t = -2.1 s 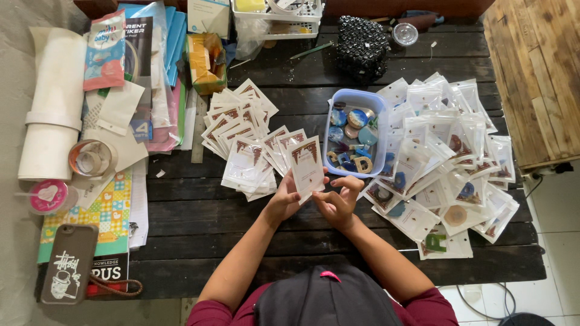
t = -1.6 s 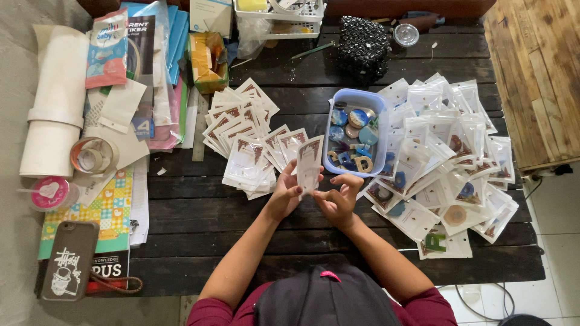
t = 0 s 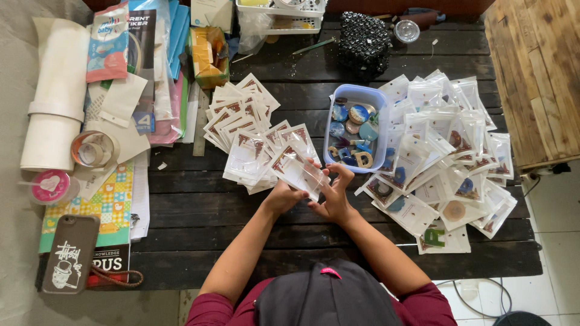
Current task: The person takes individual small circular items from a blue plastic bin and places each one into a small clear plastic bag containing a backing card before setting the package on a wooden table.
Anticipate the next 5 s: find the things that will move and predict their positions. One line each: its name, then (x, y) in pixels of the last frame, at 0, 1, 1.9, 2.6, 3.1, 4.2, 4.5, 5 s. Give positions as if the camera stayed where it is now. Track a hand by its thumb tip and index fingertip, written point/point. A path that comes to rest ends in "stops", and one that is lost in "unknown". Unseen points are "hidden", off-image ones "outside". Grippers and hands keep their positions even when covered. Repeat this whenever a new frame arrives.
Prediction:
clear plastic bag with backing card: (298, 172) (286, 159) (299, 165) (308, 174) (304, 170) (330, 186) (319, 195) (318, 195)
small teal and dark resin charm: hidden (353, 139) (316, 176) (298, 171) (294, 170) (326, 193) (317, 204) (318, 204)
left hand: (310, 198)/(312, 161) (289, 174)/(297, 147) (308, 188)/(307, 153) (323, 198)/(324, 168) (323, 187)/(316, 157) (320, 189)/(320, 180) (311, 176)/(308, 189) (305, 171)/(303, 189)
right hand: (307, 206)/(310, 174) (338, 136)/(342, 133) (321, 179)/(331, 177) (325, 207)/(310, 168) (315, 191)/(317, 168) (332, 177)/(341, 171) (321, 180)/(326, 190) (331, 171)/(327, 189)

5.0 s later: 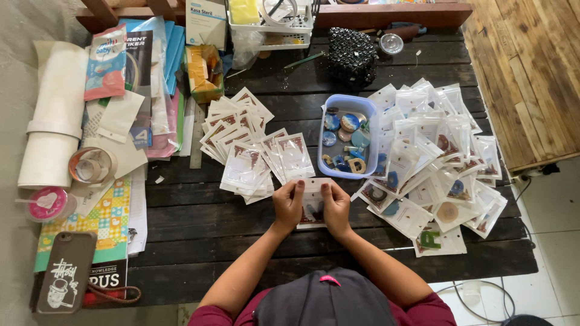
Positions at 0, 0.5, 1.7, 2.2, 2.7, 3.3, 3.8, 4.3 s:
clear plastic bag with backing card: (313, 203) (296, 191) (504, 174) (481, 172) (466, 175) stops
small teal and dark resin charm: (313, 212) (299, 200) (498, 182) (477, 178) (465, 178) stops
clear plastic bag with backing card: (295, 156) (295, 156) (295, 156) (295, 156) (293, 157) (290, 163) (294, 168) (294, 169)
left hand: (300, 180)/(298, 198) (273, 177)/(280, 193) (269, 172)/(288, 178) (271, 172)/(287, 177) (269, 173)/(286, 178) (293, 178)/(295, 175) (300, 186)/(300, 162) (302, 194)/(298, 164)
right hand: (324, 179)/(321, 197) (312, 191)/(310, 204) (500, 183)/(519, 183) (470, 176)/(489, 174) (306, 182)/(297, 171) (310, 187)/(306, 184) (312, 187)/(310, 189) (310, 188)/(310, 191)

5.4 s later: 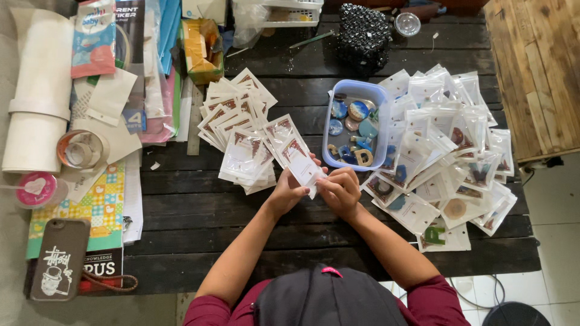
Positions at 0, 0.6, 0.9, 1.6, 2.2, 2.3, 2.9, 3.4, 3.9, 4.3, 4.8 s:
clear plastic bag with backing card: (302, 167) (298, 168) (295, 170) (298, 172) (302, 176) (302, 176) (308, 173) (305, 168) (294, 163) (295, 167) (282, 157)
left hand: (312, 194)/(314, 156) (304, 189)/(307, 152) (310, 189)/(308, 155) (312, 185)/(311, 158) (316, 191)/(314, 162) (315, 190)/(312, 161) (321, 200)/(318, 156) (320, 195)/(317, 155) (304, 187)/(311, 153) (303, 192)/(310, 154) (285, 175)/(298, 147)
right hand: (319, 176)/(318, 180) (312, 179)/(312, 182) (310, 185)/(310, 184) (309, 188)/(307, 185) (320, 186)/(321, 191) (317, 184)/(325, 185) (317, 179)/(322, 181) (320, 180)/(319, 179) (311, 190)/(313, 182) (307, 207)/(305, 177) (338, 140)/(335, 139)

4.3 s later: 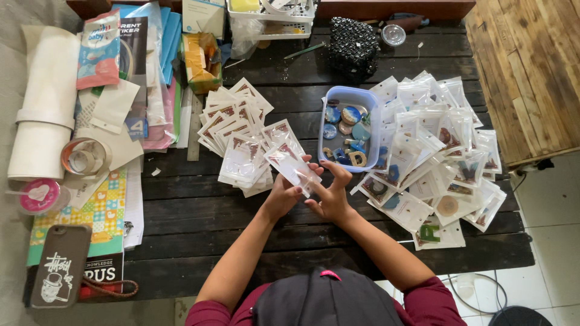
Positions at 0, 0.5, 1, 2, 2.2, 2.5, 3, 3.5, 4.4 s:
clear plastic bag with backing card: (293, 168) (280, 160) stops
round blue resin disc: (329, 131) (329, 131) (330, 130) (313, 157) (313, 166) (301, 174) (295, 173) (290, 169) (290, 169)
left hand: (301, 191)/(307, 156) (283, 176)/(295, 150) (278, 174)/(294, 149) (274, 172)/(289, 147) (277, 171)/(290, 147) (285, 177)/(293, 150) stops
right hand: (305, 204)/(303, 176) (332, 142)/(329, 140) (326, 140)/(336, 130) (325, 156)/(318, 151) (313, 170)/(318, 165) (311, 175)/(311, 175) (306, 186)/(305, 171) (302, 200)/(301, 173) (306, 202)/(302, 175)

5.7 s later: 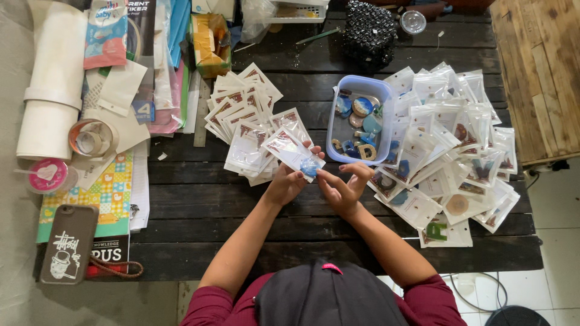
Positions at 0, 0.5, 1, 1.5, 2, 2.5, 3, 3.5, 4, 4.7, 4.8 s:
clear plastic bag with backing card: (294, 154) (295, 155) (298, 157) (294, 156) (304, 166) (299, 168) (328, 176) (325, 180) (315, 182) stops
round blue resin disc: (309, 168) (311, 167) (313, 168) (305, 162) (298, 158) (286, 167) (320, 183) (323, 190) (314, 194) stops
left hand: (302, 174)/(307, 142) (301, 176)/(310, 143) (303, 178)/(315, 145) (300, 179)/(311, 143) (311, 192)/(323, 151) (326, 191)/(316, 150) (307, 160)/(317, 153) (321, 173)/(315, 173) (306, 159)/(303, 176) stops
right hand: (320, 177)/(319, 172) (321, 177)/(320, 176) (321, 180)/(319, 178) (320, 188)/(317, 170) (321, 198)/(311, 167) (324, 196)/(317, 171) (347, 168)/(350, 166) (323, 170)/(344, 156) (329, 161)/(320, 171) stops

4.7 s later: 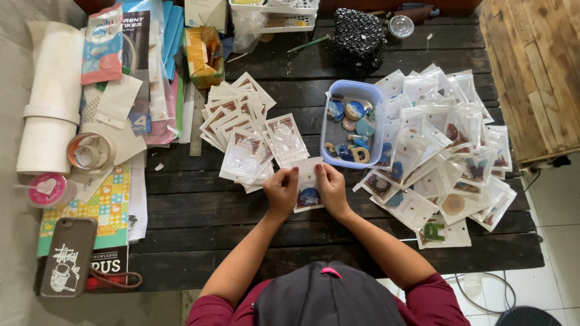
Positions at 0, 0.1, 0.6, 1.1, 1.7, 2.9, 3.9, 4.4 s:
clear plastic bag with backing card: (307, 185) (308, 185) (300, 180) (315, 170) (314, 167) (427, 86) (429, 92) (429, 92)
round blue resin disc: (309, 197) (310, 197) (303, 192) (316, 183) (317, 181) (438, 89) stops
clear plastic bag with backing card: (286, 139) (286, 139) (286, 139) (286, 139) (286, 139) (286, 139) (287, 149) (299, 147)
left hand: (294, 166)/(295, 180) (296, 166)/(296, 181) (282, 164)/(287, 177) (312, 172)/(311, 159) (304, 172)/(297, 154) (298, 175)/(290, 156) (280, 177)/(272, 165) (304, 173)/(297, 160)
right hand: (317, 164)/(310, 174) (320, 164)/(312, 175) (307, 169)/(310, 185) (325, 160)/(324, 180) (318, 171)/(320, 180) (449, 84)/(441, 77) (301, 165)/(293, 161) (311, 172)/(308, 172)

